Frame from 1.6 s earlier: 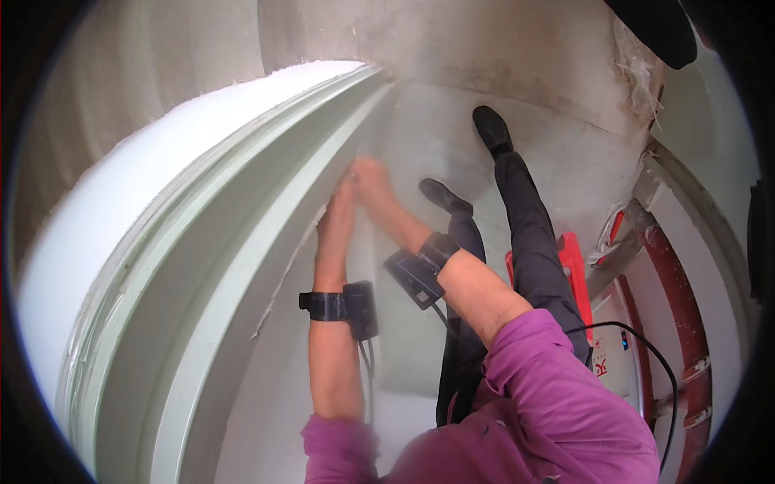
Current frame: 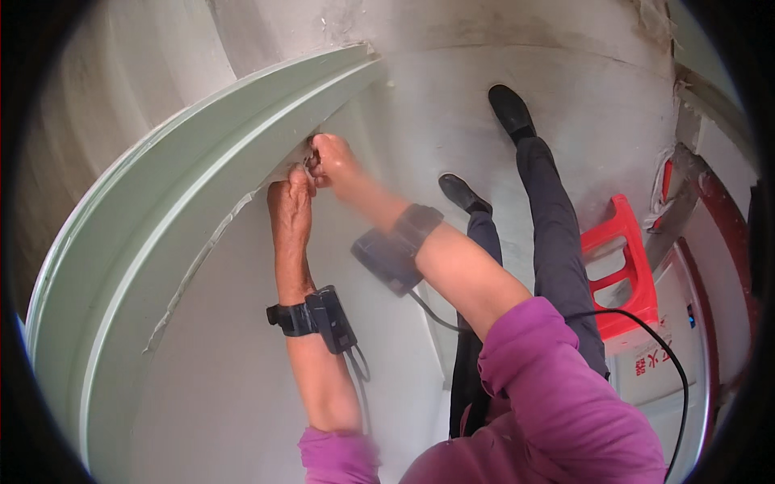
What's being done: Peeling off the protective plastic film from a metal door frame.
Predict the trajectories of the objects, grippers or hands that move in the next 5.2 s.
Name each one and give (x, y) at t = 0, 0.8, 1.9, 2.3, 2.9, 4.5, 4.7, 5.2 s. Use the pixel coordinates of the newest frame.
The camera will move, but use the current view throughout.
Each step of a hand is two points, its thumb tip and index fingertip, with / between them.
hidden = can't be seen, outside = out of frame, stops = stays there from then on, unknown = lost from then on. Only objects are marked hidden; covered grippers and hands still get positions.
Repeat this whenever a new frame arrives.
clear protective plastic film: (279, 173) (278, 166) (293, 151) (285, 155) (283, 156) (283, 188) (284, 185) (279, 180)
small metal scissors: (310, 163) (317, 147) (328, 140) (323, 156) (315, 150) (322, 155) (317, 147) (320, 148)
left hand: (302, 159)/(309, 190) (302, 164)/(301, 194) (318, 129)/(324, 150) (315, 151)/(314, 157) (308, 159)/(308, 162) (302, 190)/(306, 219) (305, 185)/(305, 213) (293, 185)/(294, 212)
right hand: (317, 144)/(317, 153) (318, 140)/(322, 145) (328, 128)/(327, 141) (323, 144)/(314, 153) (320, 127)/(306, 137) (322, 127)/(310, 131) (320, 132)/(308, 137) (325, 116)/(310, 124)

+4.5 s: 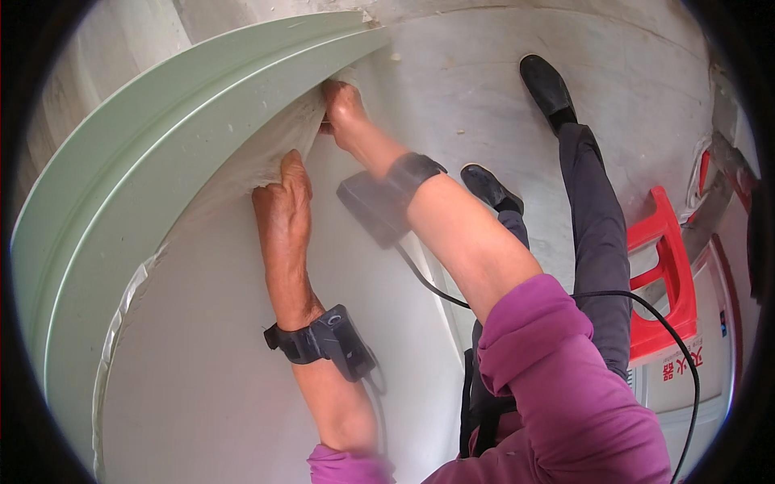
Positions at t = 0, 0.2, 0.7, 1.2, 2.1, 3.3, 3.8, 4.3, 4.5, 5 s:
clear protective plastic film: (266, 152) (266, 147) (262, 143) (252, 150) (249, 161) (229, 196) (204, 226) (205, 224) (210, 219) (218, 210)
small metal scissors: (326, 119) (319, 109) (323, 111) (334, 104) hidden hidden hidden hidden hidden hidden
left hand: (293, 153)/(301, 196) (296, 145)/(298, 187) (282, 148)/(284, 188) (280, 157)/(291, 176) (314, 163)/(307, 154) (300, 164)/(298, 176) (248, 169)/(248, 159) (239, 160)/(246, 161) (241, 169)/(242, 157) (284, 174)/(274, 180)
right hand: (325, 83)/(311, 91) (323, 90)/(309, 98) (330, 72)/(312, 83) (335, 94)/(330, 98) (293, 145)/(296, 142) (251, 184)/(248, 161) (257, 187)/(258, 185) (259, 183)/(255, 177) (267, 184)/(255, 174) (231, 201)/(231, 175)

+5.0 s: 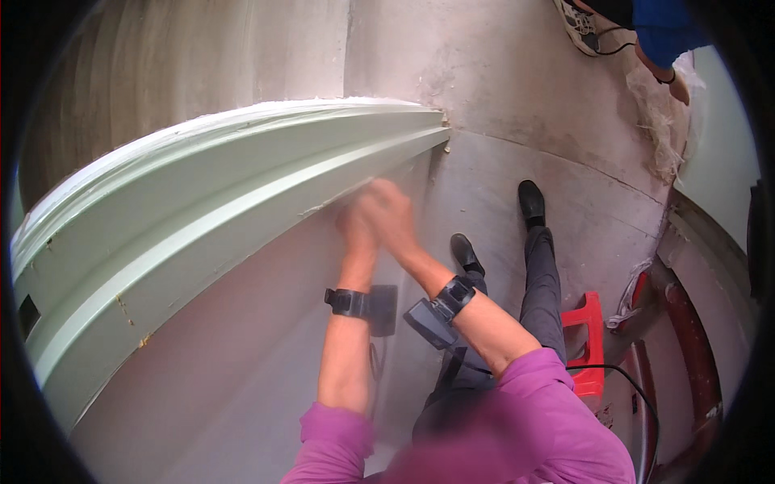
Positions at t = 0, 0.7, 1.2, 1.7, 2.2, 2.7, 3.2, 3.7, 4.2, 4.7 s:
clear protective plastic film: (341, 197) (336, 201) (354, 193) (356, 192) (356, 192) (358, 190) (357, 193) (351, 192) (355, 194) hidden
left hand: (379, 198)/(369, 198) (371, 188)/(364, 189) (366, 194)/(362, 190) (368, 194)/(363, 192) (367, 193)/(365, 194) (370, 192)/(368, 193) (370, 194)/(367, 196) (372, 201)/(368, 201) (379, 208)/(377, 203) (397, 290)/(396, 287)
right hand: (367, 199)/(369, 188) (366, 206)/(365, 200) (393, 182)/(385, 192) (379, 183)/(382, 195) (390, 201)/(388, 215) (376, 182)/(377, 195) (379, 206)/(380, 208) (362, 209)/(365, 198) (361, 207)/(365, 199) (384, 168)/(380, 159)

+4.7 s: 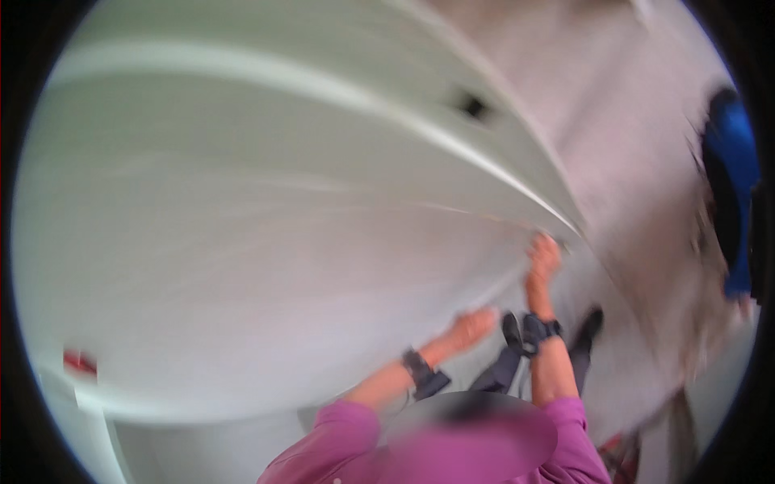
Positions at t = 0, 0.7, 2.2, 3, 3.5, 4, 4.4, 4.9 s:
clear protective plastic film: hidden hidden (550, 217) (546, 211) (518, 201) (489, 191) (509, 202) (509, 195)
left hand: (491, 326)/(490, 323) (438, 421)/(443, 422) (413, 420)/(412, 414) (458, 342)/(460, 339) (527, 230)/(525, 214) (494, 208)/(495, 205) (507, 203)/(507, 202) (500, 224)/(499, 228)
right hand: (545, 245)/(546, 237) (541, 202)/(538, 202) (553, 225)/(551, 226) (552, 218)/(551, 216) (534, 211)/(535, 206) (500, 204)/(502, 196) (516, 220)/(522, 210) (513, 202)/(520, 196)

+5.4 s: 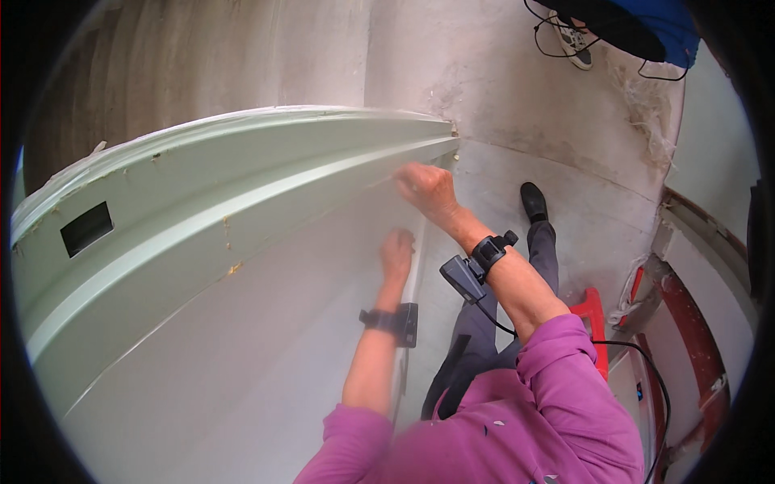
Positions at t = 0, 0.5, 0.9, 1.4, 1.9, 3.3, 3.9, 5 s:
clear protective plastic film: (387, 181) (386, 180) hidden hidden hidden hidden (373, 172) (370, 143)
left hand: (404, 236)/(409, 236) (412, 249)/(415, 250) (413, 260)/(410, 261) (425, 305)/(428, 305) (486, 341)/(489, 339) (420, 335)/(424, 333) (399, 285)/(402, 286) (380, 267)/(380, 271)
right hand: (403, 178)/(403, 177) (400, 182)/(406, 176) (435, 126)/(435, 125) (412, 77)/(402, 66) (345, 149)/(330, 140) (380, 121)/(377, 121) (397, 169)/(404, 173) (399, 143)/(400, 149)

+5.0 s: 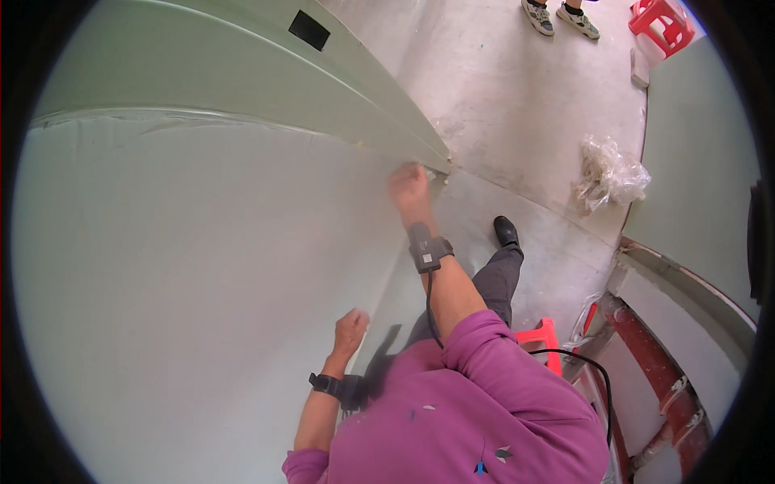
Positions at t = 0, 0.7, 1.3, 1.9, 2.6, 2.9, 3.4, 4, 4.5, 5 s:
clear protective plastic film: (378, 157) (402, 148) (430, 139) (457, 129) (470, 114) (453, 125) (444, 129) (447, 133) (444, 132) (440, 130)
left hand: (365, 316)/(364, 320) (371, 313)/(370, 318) (438, 151)/(425, 144) (456, 130)/(449, 133) (468, 119)/(461, 122) (448, 128)/(442, 132) (439, 139)/(433, 140) stops
right hand: (413, 164)/(414, 171) (417, 160)/(422, 165) (438, 148)/(432, 153) (476, 134)/(466, 135) (486, 115)/(482, 119) (468, 123)/(465, 128) (461, 130)/(457, 132) (460, 134)/(460, 136) (460, 129)/(455, 131) (453, 138)/(456, 133)

